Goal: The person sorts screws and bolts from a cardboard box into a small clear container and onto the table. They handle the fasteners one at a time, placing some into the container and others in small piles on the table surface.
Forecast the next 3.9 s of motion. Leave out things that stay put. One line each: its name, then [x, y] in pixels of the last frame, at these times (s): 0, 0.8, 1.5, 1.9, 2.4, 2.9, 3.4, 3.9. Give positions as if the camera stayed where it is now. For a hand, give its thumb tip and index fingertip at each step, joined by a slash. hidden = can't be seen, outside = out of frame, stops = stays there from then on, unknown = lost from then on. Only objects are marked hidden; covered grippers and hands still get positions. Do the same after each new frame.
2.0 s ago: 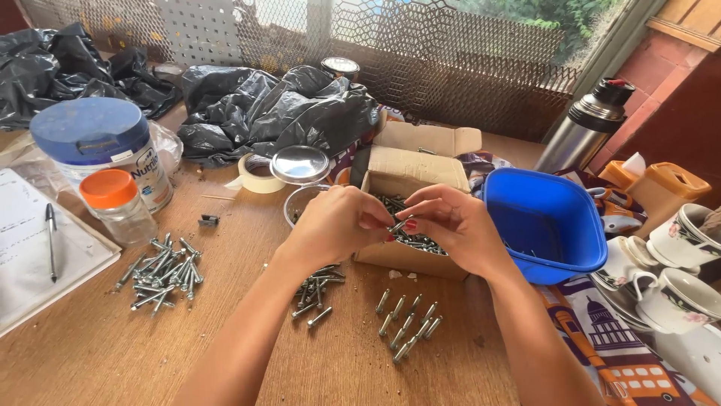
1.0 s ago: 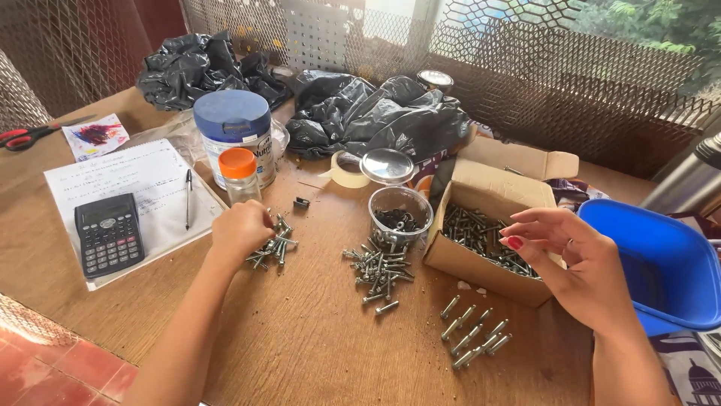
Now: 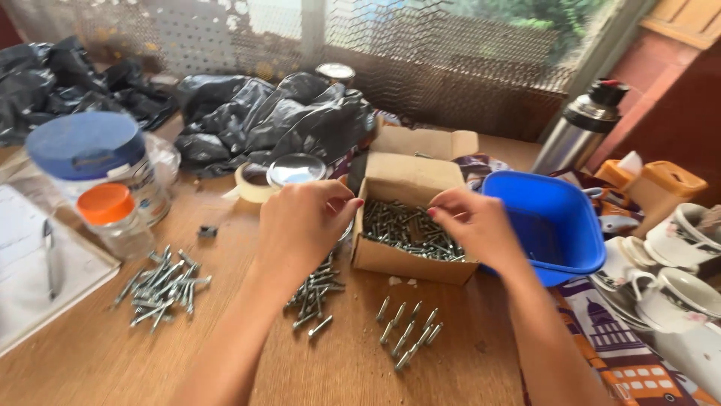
thin silver bolt: hidden hidden [392, 222] [397, 232] [235, 242] hidden hidden hidden
short silver hex bolt: hidden hidden [396, 219] [411, 225] [398, 233] [393, 246] [393, 256] [403, 255]
left hand: [351, 206]/[353, 201] [341, 203]/[340, 200] [383, 235]/[387, 220] [394, 235]/[401, 224] [230, 257]/[226, 253] [163, 284]/[159, 287] [348, 267]/[352, 251] [398, 273]/[402, 260]
right hand: [434, 213]/[432, 202] [395, 209]/[395, 208] [402, 218]/[396, 210] [418, 206]/[413, 202] [404, 219]/[401, 215] [398, 231]/[394, 229] [403, 235]/[396, 231] [432, 218]/[424, 205]

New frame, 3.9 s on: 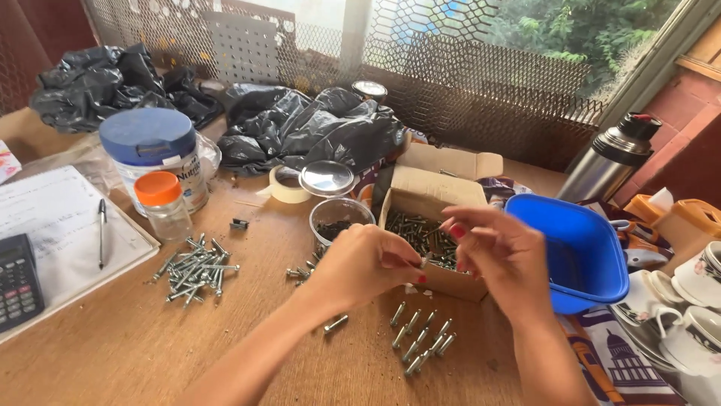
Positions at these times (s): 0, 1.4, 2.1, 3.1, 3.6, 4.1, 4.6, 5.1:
left hand: [417, 277]/[421, 265] [363, 247]/[358, 239] [357, 236]/[358, 227] [384, 229]/[390, 223] [323, 253]/[325, 254] [324, 259]/[324, 260] [346, 254]/[333, 249] [346, 255]/[338, 245]
right hand: [455, 226]/[448, 213] [436, 221]/[432, 218] [433, 230]/[438, 224] [399, 244]/[396, 235] [449, 213]/[449, 209] [430, 218]/[428, 213] [393, 230]/[397, 221] [406, 221]/[398, 223]

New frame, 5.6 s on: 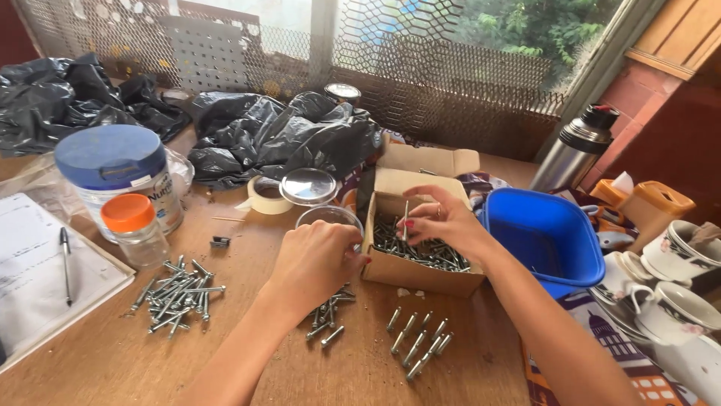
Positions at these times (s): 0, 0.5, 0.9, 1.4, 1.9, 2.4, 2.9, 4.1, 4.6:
long silver bolt: [406, 220] [405, 264] [403, 260] hidden hidden hidden hidden hidden hidden
short silver hex bolt: hidden hidden hidden hidden hidden hidden hidden [433, 233] [417, 253]
left hand: [357, 259]/[354, 253] [400, 269]/[406, 255] [400, 276]/[408, 259] [291, 257]/[299, 254] [156, 283]/[173, 290] [314, 262]/[302, 264] [382, 269]/[387, 263] [382, 261]/[396, 252] [402, 250]/[418, 237]
right hand: [405, 225]/[402, 192] [417, 256]/[410, 240] [411, 261]/[406, 246] [444, 249]/[440, 232] [476, 231]/[475, 219] [482, 228]/[478, 216] [462, 227]/[459, 217] [448, 229]/[437, 225] [432, 248]/[422, 240]

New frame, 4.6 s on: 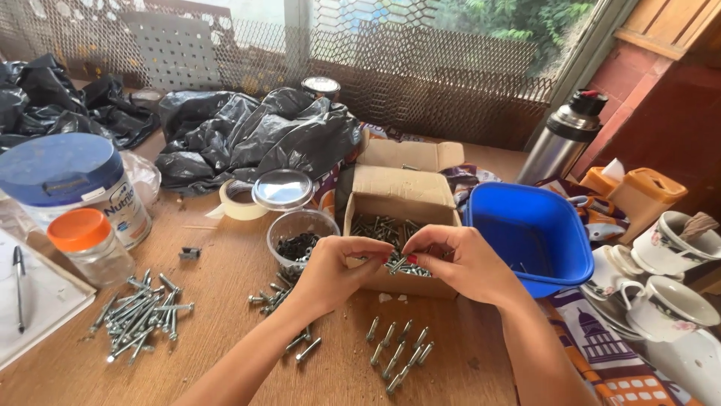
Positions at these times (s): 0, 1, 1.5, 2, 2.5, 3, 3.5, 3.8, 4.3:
short silver hex bolt: hidden hidden hidden hidden [382, 234] [359, 257] hidden hidden hidden
left hand: [380, 262]/[396, 247] [305, 287]/[308, 282] [330, 275]/[317, 268] [336, 257]/[332, 251] [349, 249]/[356, 232] [350, 248]/[356, 234] [303, 287]/[303, 281] [304, 285]/[302, 283] [326, 289]/[317, 277]
right hand: [412, 258]/[402, 250] [435, 230]/[432, 219] [395, 240]/[393, 235] [386, 237]/[388, 231] [393, 241]/[384, 233] [381, 246]/[365, 247] [396, 238]/[378, 240] [425, 221]/[409, 219] [385, 237]/[380, 228]

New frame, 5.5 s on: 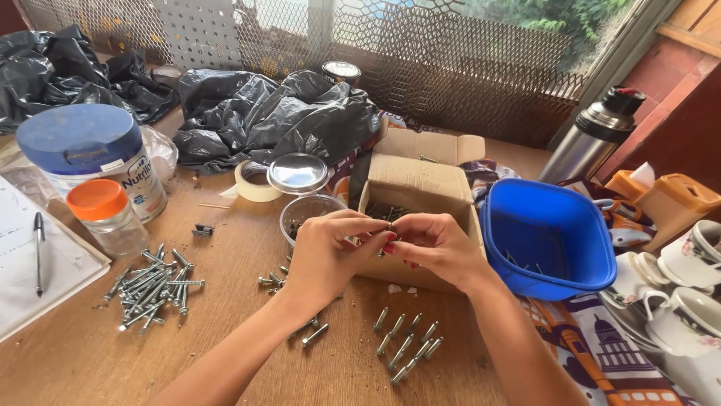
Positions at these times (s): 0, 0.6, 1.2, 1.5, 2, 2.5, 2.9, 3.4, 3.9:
left hand: [389, 237]/[391, 223] [316, 270]/[318, 266] [306, 266]/[306, 264] [340, 281]/[324, 267] [342, 275]/[327, 262] [345, 281]/[334, 263] [348, 286]/[338, 269] [343, 285]/[337, 265] [370, 259]/[375, 250]
right hand: [390, 248]/[383, 238] [427, 218]/[423, 212] [427, 246]/[419, 240] [429, 244]/[427, 239] [426, 245]/[421, 243] [428, 247]/[419, 240] [428, 248]/[418, 246] [435, 238]/[426, 235] [411, 238]/[413, 205]

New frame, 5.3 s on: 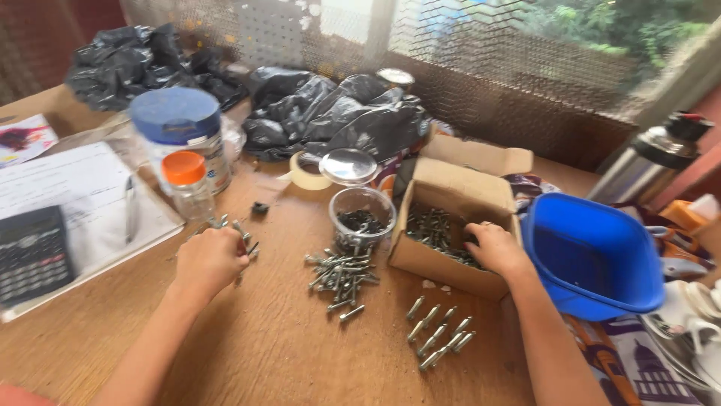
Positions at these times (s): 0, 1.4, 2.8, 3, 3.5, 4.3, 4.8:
long thick silver bolt: hidden [464, 208] [485, 339] [462, 354] [461, 351] [455, 353] [455, 353]
left hand: [242, 260]/[239, 260] [426, 233]/[429, 225] [469, 298]/[467, 287] [462, 283]/[459, 273] [457, 278]/[450, 270] [433, 268]/[418, 260] [430, 261]/[417, 257]
right hand: [469, 244]/[466, 234] [492, 213]/[488, 200] [484, 346]/[484, 350] [468, 353]/[479, 361] [472, 345]/[482, 357] [477, 233]/[472, 231] [469, 226]/[467, 220]

